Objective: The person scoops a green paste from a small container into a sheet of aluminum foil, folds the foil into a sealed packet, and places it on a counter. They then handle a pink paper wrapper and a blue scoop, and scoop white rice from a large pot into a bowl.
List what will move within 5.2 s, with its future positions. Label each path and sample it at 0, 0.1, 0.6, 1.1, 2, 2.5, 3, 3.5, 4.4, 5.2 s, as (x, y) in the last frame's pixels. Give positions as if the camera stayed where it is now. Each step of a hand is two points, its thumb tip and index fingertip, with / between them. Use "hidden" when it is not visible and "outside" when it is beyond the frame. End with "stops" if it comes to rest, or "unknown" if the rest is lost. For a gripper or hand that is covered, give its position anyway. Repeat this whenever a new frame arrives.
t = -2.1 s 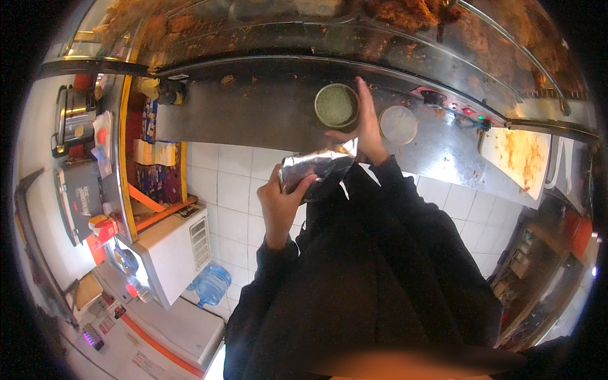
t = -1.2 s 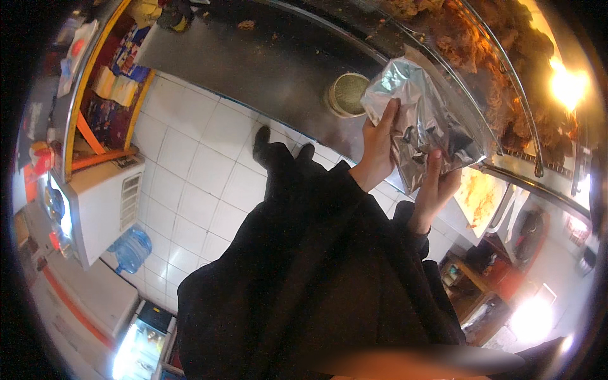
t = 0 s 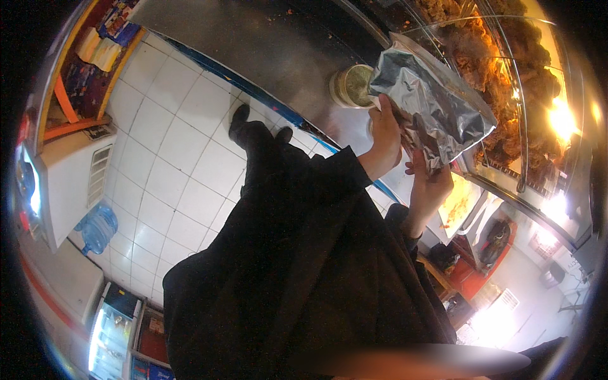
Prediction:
silver foil pouch: (430, 103) (430, 101) (428, 91) (429, 80) (403, 56) (403, 49) (387, 39) (388, 39) (400, 42) (398, 45)
left hand: (380, 95)/(390, 102) (378, 93)/(389, 99) (384, 89)/(392, 90) (352, 78)/(323, 22) (359, 59)/(336, 31) (358, 56)/(333, 28) (347, 52)/(323, 17) (349, 53)/(324, 17) (362, 55)/(333, 26) (358, 53)/(322, 10)
right hand: (417, 152)/(426, 147) (417, 150)/(428, 146) (427, 133)/(439, 131) (437, 125)/(447, 122) (437, 105)/(439, 103) (446, 98)/(449, 94) (419, 82)/(420, 79) (419, 85)/(421, 80) (433, 85)/(432, 84) (400, 84)/(403, 79)

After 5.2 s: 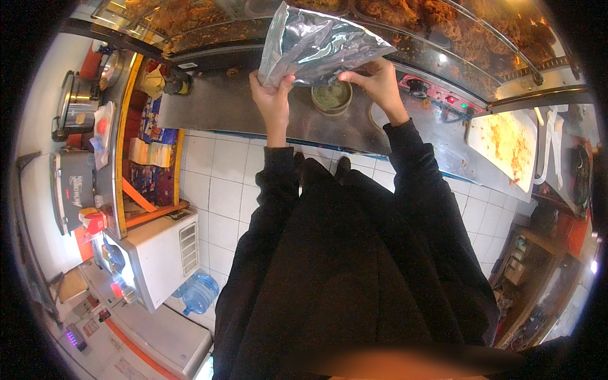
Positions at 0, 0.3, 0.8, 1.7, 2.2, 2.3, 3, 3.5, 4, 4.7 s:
silver foil pouch: (318, 46) (317, 46) (317, 48) (326, 52) (333, 50) (333, 54) (339, 50) (341, 55) (358, 59) (220, 110)
left hand: (293, 75)/(259, 64) (295, 73)/(273, 70) (294, 75)/(266, 67) (299, 73)/(279, 71) (298, 74)/(278, 68) (296, 78)/(282, 76) (300, 77)/(293, 72) (298, 77)/(292, 74) (300, 88)/(282, 71) (193, 146)/(171, 126)
right hand: (343, 71)/(348, 65) (345, 68)/(346, 65) (345, 66)/(349, 63) (340, 70)/(344, 65) (341, 70)/(349, 63) (341, 72)/(348, 65) (344, 72)/(348, 65) (341, 72)/(346, 67) (350, 64)/(356, 59) (210, 100)/(197, 95)

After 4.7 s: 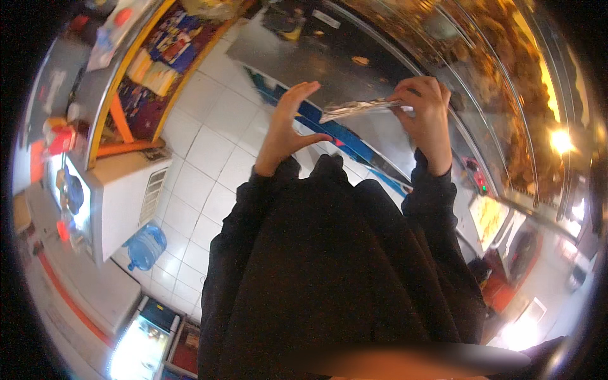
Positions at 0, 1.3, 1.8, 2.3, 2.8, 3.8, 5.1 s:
silver foil pouch: (366, 106) outside outside outside stops
left hand: (327, 127)/(317, 88) (196, 10)/(200, 15) (194, 26)/(193, 31) (192, 23)/(189, 29) (201, 31)/(202, 34) (394, 145)/(410, 114) (422, 170)/(426, 134)
right hand: (398, 110)/(397, 97) outside/(222, 1) outside outside/(273, 2) outside (232, 198)/(232, 198) (433, 172)/(455, 158)

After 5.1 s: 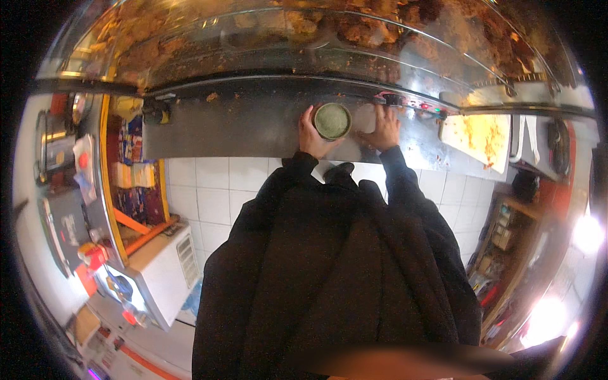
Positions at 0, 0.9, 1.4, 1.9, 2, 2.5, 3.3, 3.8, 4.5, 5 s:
small round tub with green contents: (332, 122) (306, 127) (309, 127) (307, 141) (308, 142) (304, 145) (283, 161) (165, 243) (83, 203) (78, 152)
round translucent lid: (366, 118) (306, 126) (307, 126) (295, 148) (295, 150) (288, 154) (279, 158) (147, 258) (69, 207) (66, 153)
left hand: (341, 139)/(312, 106) (291, 147)/(262, 121) (285, 131)/(291, 118) (294, 108)/(321, 93) (295, 111)/(323, 95) (296, 133)/(314, 108) (255, 142)/(288, 116) (165, 235)/(164, 213) (93, 208)/(92, 195) (84, 152)/(88, 141)
right hand: (358, 133)/(372, 102) (311, 134)/(312, 106) (317, 131)/(316, 101) (313, 147)/(302, 104) (312, 151)/(303, 106) (308, 179)/(303, 108) (287, 198)/(244, 148) (169, 250)/(145, 238) (87, 207)/(79, 197) (79, 154)/(80, 140)

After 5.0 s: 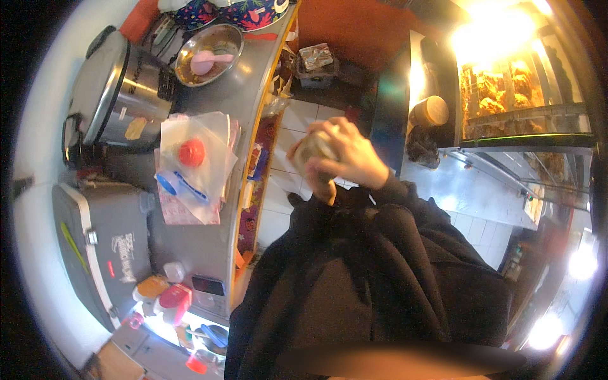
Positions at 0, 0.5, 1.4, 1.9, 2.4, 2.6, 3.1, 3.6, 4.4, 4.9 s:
blue plastic scoop: (179, 184) (179, 184) (170, 226) (160, 232) stops
small red plastic cup: (191, 153) (191, 153) (188, 160) (238, 104) (220, 99) stops
stack of white wrapping papers: (197, 161) (197, 161) (197, 161) (195, 163) (204, 159) (204, 157) (204, 153) (201, 149) (198, 153) (152, 274)
stack of pink printed wrapping papers: (188, 211) (188, 211) (188, 211) (188, 211) (188, 211) (188, 211) (188, 211) (188, 211) (188, 211) (196, 181)
left hand: (307, 157)/(299, 138) (273, 116)/(276, 107) (191, 221)/(189, 230) (188, 203)/(179, 209) (201, 197)/(199, 202) (205, 190)/(207, 195) (203, 180)/(199, 191) (196, 181)/(186, 186) (189, 177)/(191, 189) (177, 301)/(181, 311)
right hand: (317, 162)/(319, 132) (431, 84)/(440, 80) (201, 167)/(182, 158) (242, 110)/(234, 93) (214, 131)/(207, 114) (215, 127)/(207, 112) (217, 128)/(206, 114) (217, 129)/(205, 115) (212, 127)/(204, 114) (195, 153)/(192, 127)

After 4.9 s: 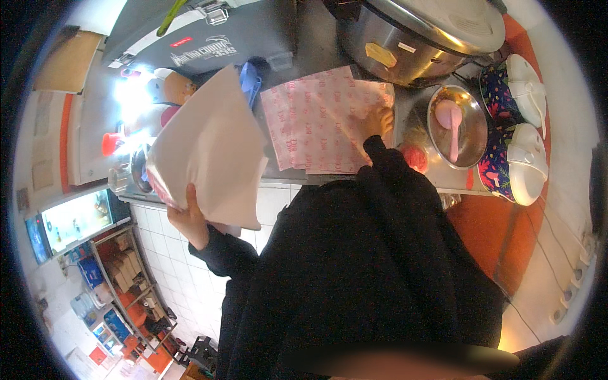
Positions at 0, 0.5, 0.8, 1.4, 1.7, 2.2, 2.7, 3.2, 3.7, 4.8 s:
blue plastic scoop: (251, 82) (251, 82) (251, 82) (251, 82) (251, 82) (251, 82) (251, 82) (251, 82) (251, 82) (208, 129)
stack of white wrapping papers: (211, 152) (207, 176) (209, 168) (215, 151) (221, 152) (339, 127) (352, 127) (343, 132) stops
stack of pink printed wrapping papers: (323, 123) (326, 123) (323, 124) (344, 124) (349, 124) (326, 106) (306, 91) (302, 146) (321, 145) (321, 145)
left hand: (191, 184)/(179, 183) (189, 209)/(181, 208) (191, 200)/(184, 201) (192, 184)/(184, 183) (195, 183)/(185, 180) (301, 119)/(298, 115) (312, 117)/(298, 114) (341, 174)/(328, 161) (258, 111)/(245, 108) (225, 158)/(216, 157)
right hand: (353, 114)/(381, 106) (362, 109)/(381, 101) (349, 101)/(361, 100) (386, 124)/(394, 123) (391, 117)/(397, 110) (406, 111)/(393, 105) (380, 129)/(405, 120) (364, 98)/(363, 73) (300, 75)/(287, 55) (318, 46)/(320, 32)

